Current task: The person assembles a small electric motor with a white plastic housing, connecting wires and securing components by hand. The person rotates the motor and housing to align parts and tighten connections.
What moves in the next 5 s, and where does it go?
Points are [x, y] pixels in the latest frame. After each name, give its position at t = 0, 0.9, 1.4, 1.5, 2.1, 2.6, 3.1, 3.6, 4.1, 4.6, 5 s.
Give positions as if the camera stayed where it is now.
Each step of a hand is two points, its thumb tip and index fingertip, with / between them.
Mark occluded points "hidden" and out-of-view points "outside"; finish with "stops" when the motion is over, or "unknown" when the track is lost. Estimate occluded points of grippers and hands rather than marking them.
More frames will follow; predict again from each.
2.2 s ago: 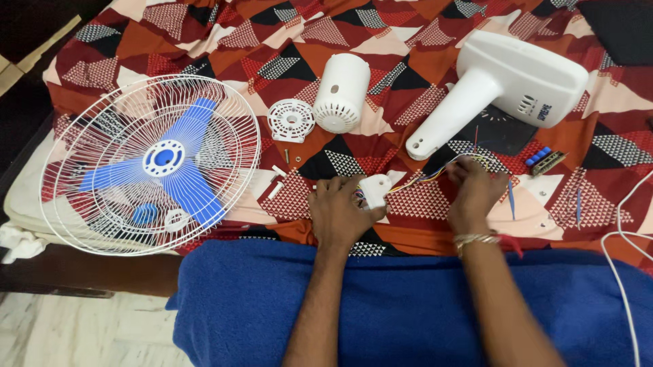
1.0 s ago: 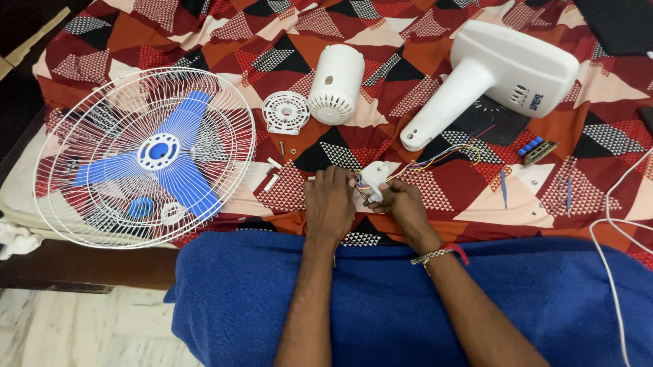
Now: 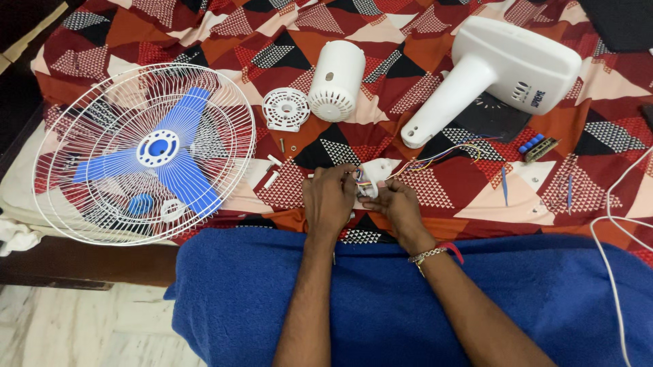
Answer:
small grey electric motor with wires: [353, 194] [349, 192] [346, 196] [346, 195] [337, 196] [342, 188] [346, 198] stops
white plastic motor mount housing: [375, 173] [372, 177] [372, 174] [373, 173] [380, 174] [391, 170] [391, 165] [389, 171] stops
left hand: [355, 176]/[353, 169] [360, 184]/[355, 172] [346, 186]/[356, 168] [343, 189]/[353, 165] [345, 193]/[304, 196] [367, 193]/[326, 182] [348, 180]/[333, 186] [335, 180]/[344, 183] [331, 176]/[340, 181] [334, 176]/[342, 182] [338, 177]/[328, 188]
right hand: [381, 186]/[372, 183] [381, 185]/[371, 186] [374, 183]/[368, 186] [376, 183]/[368, 185] [381, 179]/[375, 182] [393, 175]/[382, 177] [396, 170]/[383, 176] [396, 176]/[379, 183] [387, 184]/[381, 189] [385, 184]/[381, 191] [387, 195]/[384, 192]

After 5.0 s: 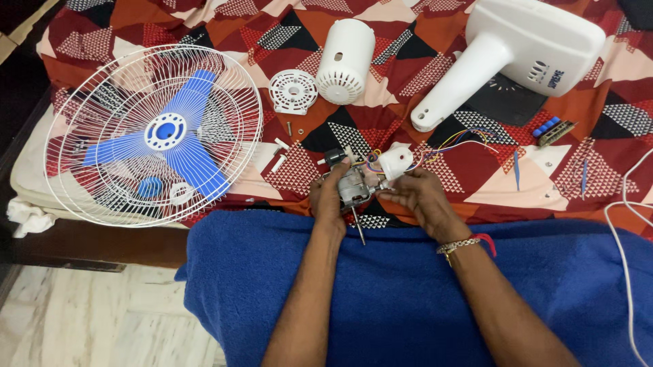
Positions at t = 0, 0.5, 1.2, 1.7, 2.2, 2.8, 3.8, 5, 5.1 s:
white plastic motor mount housing: [395, 160] [394, 159] [390, 155] [391, 156] [389, 153] [387, 153] stops
right hand: [396, 181]/[392, 177] [385, 186]/[389, 173] [382, 181]/[382, 168] [384, 181]/[383, 171] [378, 178]/[383, 162] [379, 178]/[385, 171] [376, 180]/[382, 169] [373, 174]/[381, 166] [372, 173]/[382, 166]

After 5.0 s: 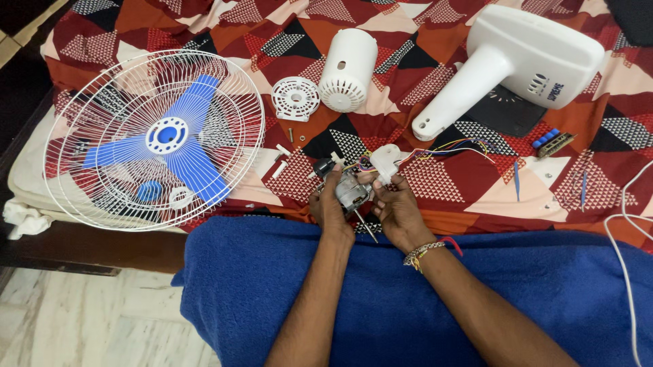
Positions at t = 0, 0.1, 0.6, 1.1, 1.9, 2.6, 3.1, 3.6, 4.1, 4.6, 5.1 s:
left hand: [337, 169]/[332, 179] [337, 169]/[332, 178] [339, 166]/[336, 175] [340, 168]/[338, 175] [338, 167]/[335, 175] [333, 164]/[346, 171] [333, 162]/[347, 170] [335, 163]/[347, 168] [338, 163]/[348, 172] stops
right hand: [375, 183]/[382, 175] [373, 182]/[384, 175] [376, 181]/[385, 175] [376, 179]/[384, 177] [375, 182]/[385, 174] [372, 186]/[382, 174] [375, 184]/[380, 172] [372, 184]/[382, 173] [370, 175]/[379, 172] [390, 193]/[397, 176] [382, 194]/[377, 182]

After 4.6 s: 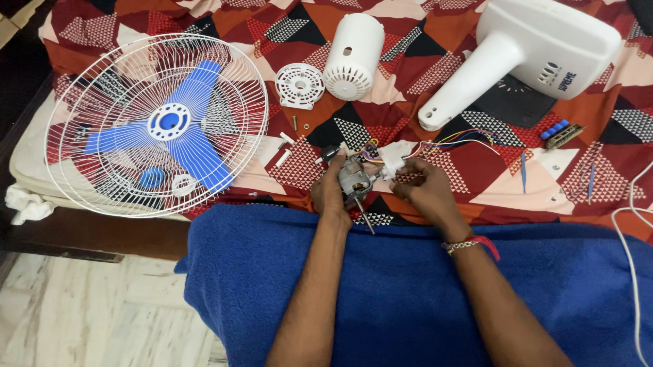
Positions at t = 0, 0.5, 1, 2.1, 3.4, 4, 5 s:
small grey electric motor with wires: [354, 179] [354, 177] [357, 172] [361, 171] [357, 177] [365, 176] [367, 175]
white plastic motor mount housing: [394, 156] [395, 155] [397, 147] [401, 151] [391, 141] [393, 137] [398, 141]
left hand: [342, 152]/[349, 163] [349, 155]/[345, 165] [346, 152]/[339, 167] [346, 151]/[344, 170] [331, 157]/[358, 157] [346, 155]/[361, 161] [351, 154]/[363, 163]
right hand: [392, 185]/[400, 168] [384, 185]/[380, 173] [386, 177]/[385, 165] [391, 177]/[389, 166] [386, 175]/[382, 174] [390, 168]/[382, 170] [390, 168]/[388, 173]

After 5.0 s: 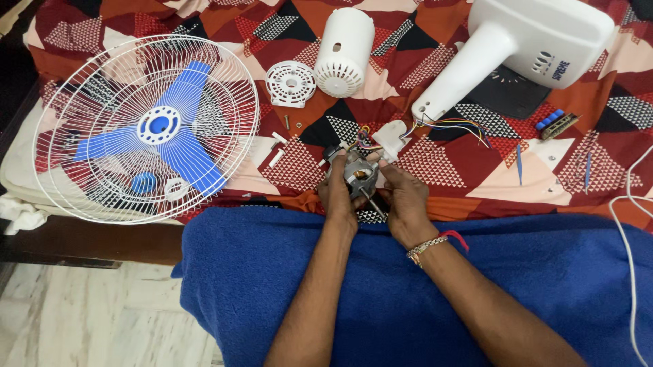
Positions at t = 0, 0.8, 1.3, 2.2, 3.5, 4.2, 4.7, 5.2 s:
small grey electric motor with wires: [359, 173] [357, 175] [355, 174] [354, 173] [356, 174] [354, 175] [380, 166] [375, 172]
white plastic motor mount housing: [390, 138] [390, 137] [387, 137] [388, 140] [390, 140] [388, 142] [404, 136] [378, 140]
left hand: [342, 153]/[355, 160] [340, 153]/[353, 160] [335, 155]/[353, 158] [335, 153]/[351, 158] [336, 153]/[351, 158] [333, 155]/[352, 157] [376, 159]/[356, 159] [386, 178]/[371, 165]
right hand: [382, 165]/[380, 170] [384, 167]/[383, 151] [380, 164]/[381, 151] [382, 166]/[383, 153] [379, 164]/[379, 153] [375, 165]/[378, 158] [399, 155]/[416, 142] [384, 164]/[398, 140]

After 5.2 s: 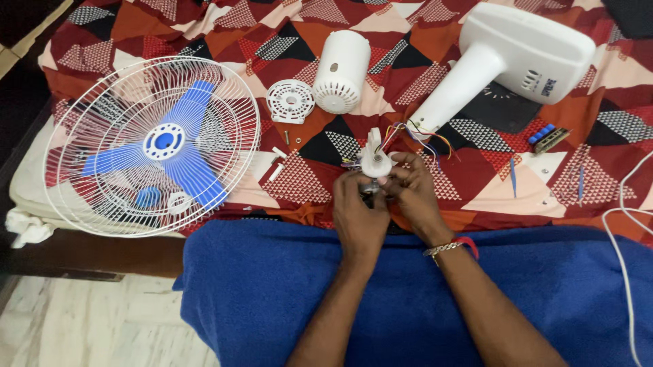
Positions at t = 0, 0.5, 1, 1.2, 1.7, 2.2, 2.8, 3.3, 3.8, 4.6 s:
small grey electric motor with wires: [371, 188] [371, 184] [378, 169] [378, 166] [378, 169] stops
white plastic motor mount housing: [374, 156] [369, 152] [373, 130] [375, 129] [382, 135] [376, 135] [382, 138] stops
left hand: [381, 193]/[367, 181] [377, 191]/[363, 166] [378, 172]/[373, 146] [375, 170]/[372, 150] [381, 176]/[381, 156] [380, 176]/[382, 155] [378, 181]/[378, 157] stops
right hand: [381, 179]/[394, 156] [384, 184]/[386, 175] [379, 170]/[380, 154] [379, 170]/[385, 154] [383, 173]/[384, 159] [385, 169]/[385, 160] [385, 167]/[389, 159] [385, 171]/[387, 161] [383, 166]/[387, 159] [383, 170]/[387, 164]

